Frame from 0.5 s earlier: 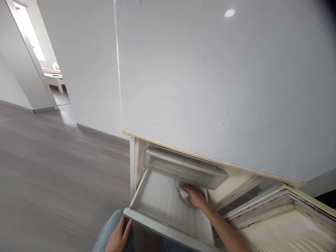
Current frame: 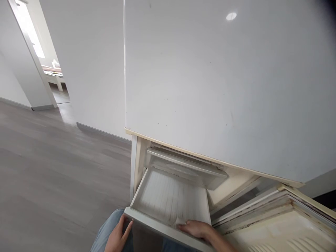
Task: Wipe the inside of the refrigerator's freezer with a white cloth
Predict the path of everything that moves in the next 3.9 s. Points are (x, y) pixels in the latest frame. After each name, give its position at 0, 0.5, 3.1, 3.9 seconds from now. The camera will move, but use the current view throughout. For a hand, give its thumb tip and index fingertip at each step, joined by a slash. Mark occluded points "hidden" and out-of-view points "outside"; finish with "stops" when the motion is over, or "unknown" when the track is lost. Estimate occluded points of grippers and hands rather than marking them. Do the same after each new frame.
white cloth: (181, 223) (136, 203) hidden (202, 212)
clear plastic freezer drawer: (169, 207) (172, 208) (167, 204) (167, 192)
left hand: (131, 221)/(130, 216) (132, 221)/(130, 216) (131, 221)/(129, 217) (141, 196)/(137, 196)
right hand: (178, 226)/(184, 235) (133, 209)/(134, 214) unknown

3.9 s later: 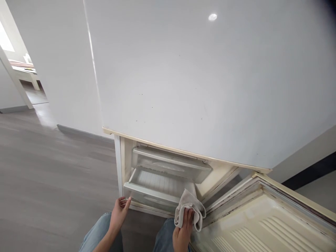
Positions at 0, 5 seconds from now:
white cloth: (190, 206) (169, 208)
clear plastic freezer drawer: (156, 191) (162, 181)
left hand: (130, 198)/(125, 198) (158, 202)/(158, 199)
right hand: (181, 221)/(186, 210) (177, 203)/(172, 203)

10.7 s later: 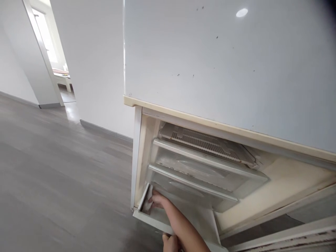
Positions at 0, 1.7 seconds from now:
white cloth: (149, 200) (173, 218)
clear plastic freezer drawer: (178, 218) (172, 214)
right hand: (147, 201)/(144, 194) (170, 225)/(171, 226)

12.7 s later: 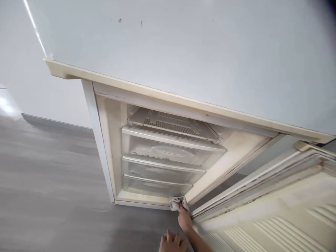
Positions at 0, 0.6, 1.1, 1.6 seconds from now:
white cloth: (178, 203) (241, 183) (226, 146) (198, 182)
right hand: (180, 212)/(175, 201) (232, 188)/(235, 181) (217, 159)/(225, 146) (194, 195)/(194, 183)

